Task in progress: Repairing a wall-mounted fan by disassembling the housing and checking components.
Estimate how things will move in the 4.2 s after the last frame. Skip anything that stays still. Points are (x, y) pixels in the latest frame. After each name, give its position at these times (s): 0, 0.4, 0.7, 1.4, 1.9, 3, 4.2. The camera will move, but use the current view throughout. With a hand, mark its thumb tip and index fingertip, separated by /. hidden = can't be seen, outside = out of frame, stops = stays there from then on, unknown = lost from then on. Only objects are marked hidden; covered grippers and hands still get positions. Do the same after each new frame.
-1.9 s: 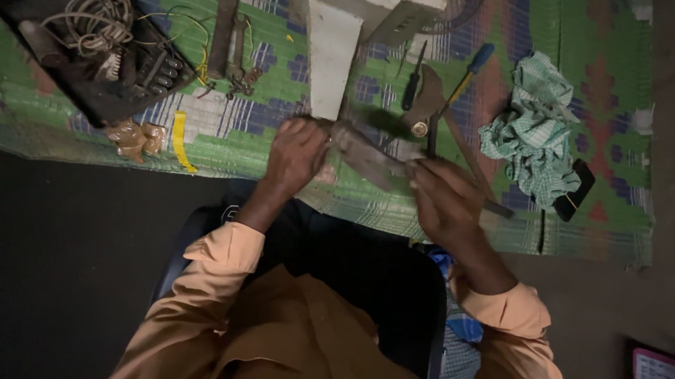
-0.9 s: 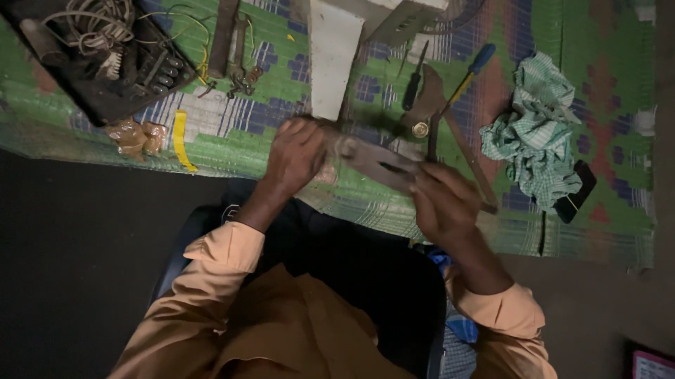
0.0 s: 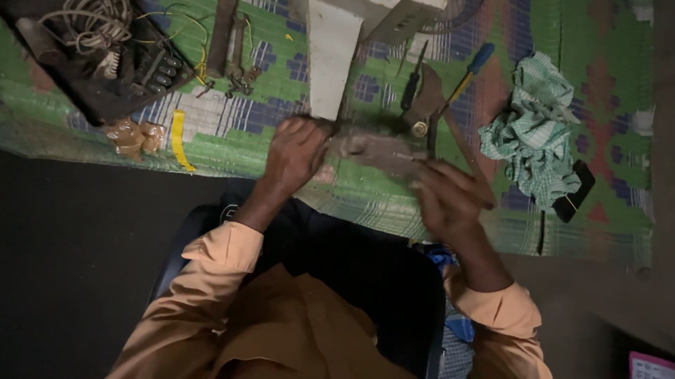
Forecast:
claw hammer: (411, 168) (419, 167) (420, 166) (411, 171) (420, 145) (418, 169) (405, 175)
left hand: (328, 144)/(327, 131) (327, 145)/(326, 134) (327, 145)/(326, 131) (327, 147)/(326, 131) (279, 99)/(284, 95) (323, 144)/(328, 125) (321, 143)/(326, 126)
right hand: (419, 176)/(418, 166) (418, 177)/(419, 163) (416, 174)/(418, 162) (410, 175)/(411, 164) (422, 159)/(421, 143) (421, 178)/(426, 165) (409, 180)/(410, 173)

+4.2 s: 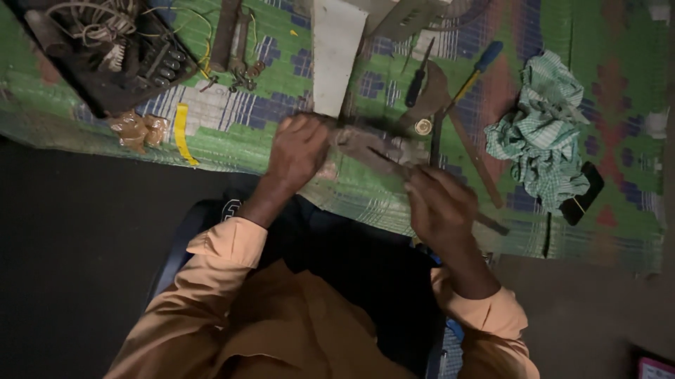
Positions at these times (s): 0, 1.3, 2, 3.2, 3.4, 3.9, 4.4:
claw hammer: (411, 174) (408, 129) stops
thin metal punch: hidden (264, 81) (248, 81) (267, 66) stops
long flat rusty wrench: (227, 26) (227, 26) (227, 26) (227, 26) (216, 11) (216, 7) (231, 13)
left hand: (326, 141)/(332, 123) (273, 89)/(274, 89) (272, 94)/(273, 86) (267, 87)/(250, 58) (236, 75)/(227, 42) (201, 64)/(179, 28) (220, 76)/(222, 56)
right hand: (415, 180)/(416, 172) (403, 129)/(409, 119) (401, 134)/(411, 123) stops

